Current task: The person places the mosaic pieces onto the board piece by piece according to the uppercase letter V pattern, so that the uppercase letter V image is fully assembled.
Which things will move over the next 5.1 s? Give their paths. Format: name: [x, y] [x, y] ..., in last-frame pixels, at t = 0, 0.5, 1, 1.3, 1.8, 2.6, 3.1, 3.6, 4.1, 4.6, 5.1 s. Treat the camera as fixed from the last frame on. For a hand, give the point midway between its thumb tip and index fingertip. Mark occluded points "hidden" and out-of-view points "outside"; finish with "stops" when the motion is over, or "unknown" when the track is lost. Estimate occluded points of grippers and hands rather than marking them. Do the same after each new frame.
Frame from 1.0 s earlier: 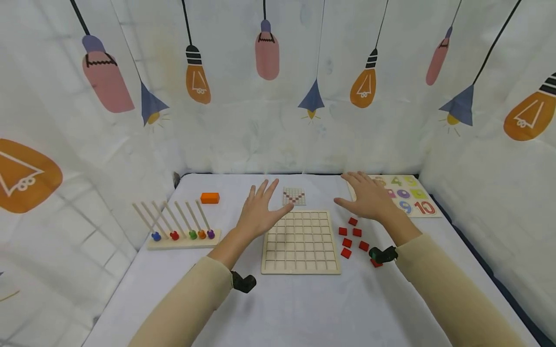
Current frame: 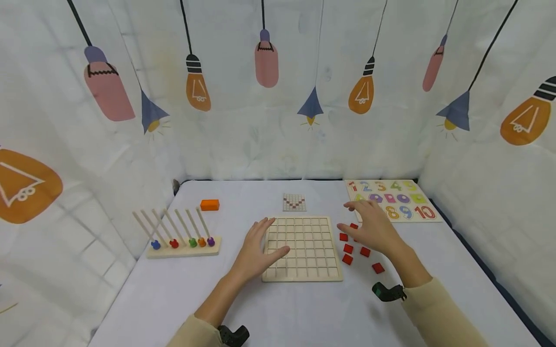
red square mosaic tile: [347, 259] [347, 259] [347, 259] [347, 259] [347, 259] [347, 256] [345, 250] [339, 247] [331, 248] [320, 251] [310, 254]
left hand: [272, 234] [268, 247] [266, 253] [266, 256] [265, 260] unknown
right hand: [335, 217] [336, 232] [338, 246] [338, 253] [342, 263] [341, 261] [338, 255] [331, 252] [322, 252] [311, 255] [300, 260]

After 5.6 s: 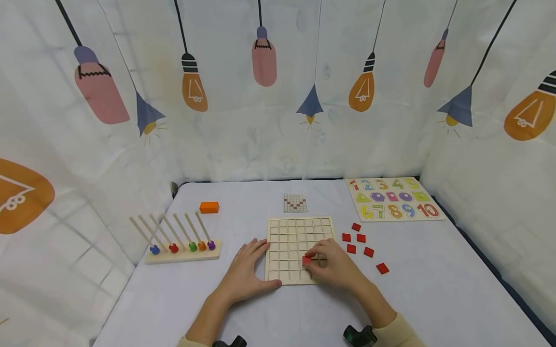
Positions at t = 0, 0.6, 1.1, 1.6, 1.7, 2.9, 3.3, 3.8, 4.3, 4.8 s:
right hand: [297, 266] [294, 268] [295, 269] [305, 263] [308, 262] [339, 257] [343, 252] stops

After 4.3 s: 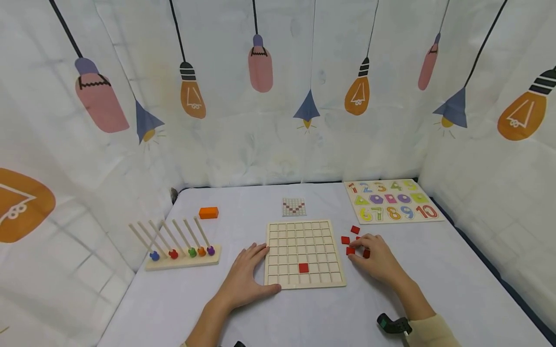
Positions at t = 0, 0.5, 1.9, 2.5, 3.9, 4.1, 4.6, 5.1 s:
red square mosaic tile: [350, 251] [351, 251] [344, 248] [336, 251] [316, 256] [314, 256] [305, 257] [296, 258]
right hand: [343, 254] [343, 255] [337, 254] [327, 256] [305, 261] [303, 261] [295, 262] [285, 262]

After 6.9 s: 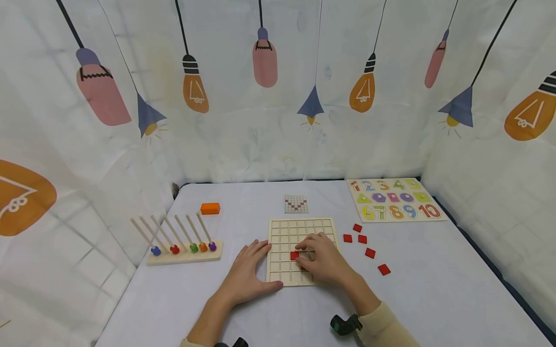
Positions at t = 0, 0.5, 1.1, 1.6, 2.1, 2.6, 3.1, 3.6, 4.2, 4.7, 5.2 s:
right hand: [287, 258] [291, 256] [299, 252] [310, 245] [317, 244] [325, 242] [331, 240] [336, 240] stops

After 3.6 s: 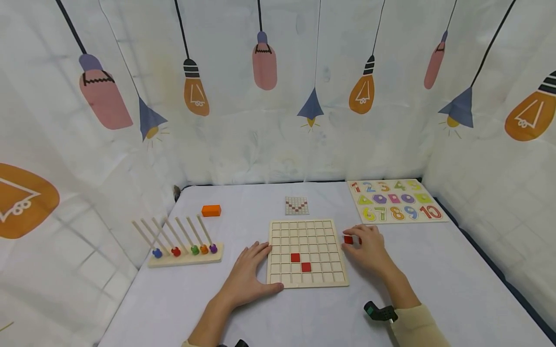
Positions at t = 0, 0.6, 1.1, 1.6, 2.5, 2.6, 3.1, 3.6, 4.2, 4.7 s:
red square mosaic tile: [348, 239] [348, 240] [349, 240] [348, 239] [337, 238] [335, 238] [327, 237] [320, 238] [312, 241] [300, 243]
right hand: [336, 242] [339, 243] [339, 244] [339, 243] [326, 242] [325, 242] [316, 241] [309, 243] [301, 245] [289, 248]

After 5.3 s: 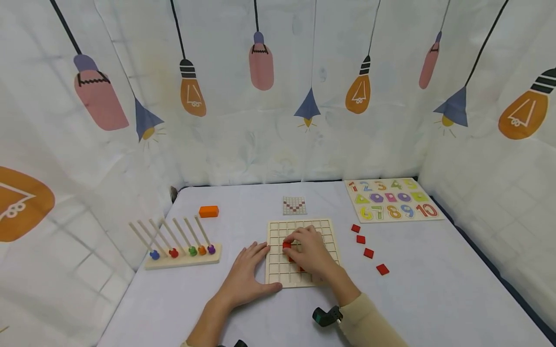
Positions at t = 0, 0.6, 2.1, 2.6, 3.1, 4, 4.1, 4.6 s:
right hand: [275, 249] [271, 251] [288, 249] [298, 250] [311, 254] [342, 263] [345, 265] [357, 269]

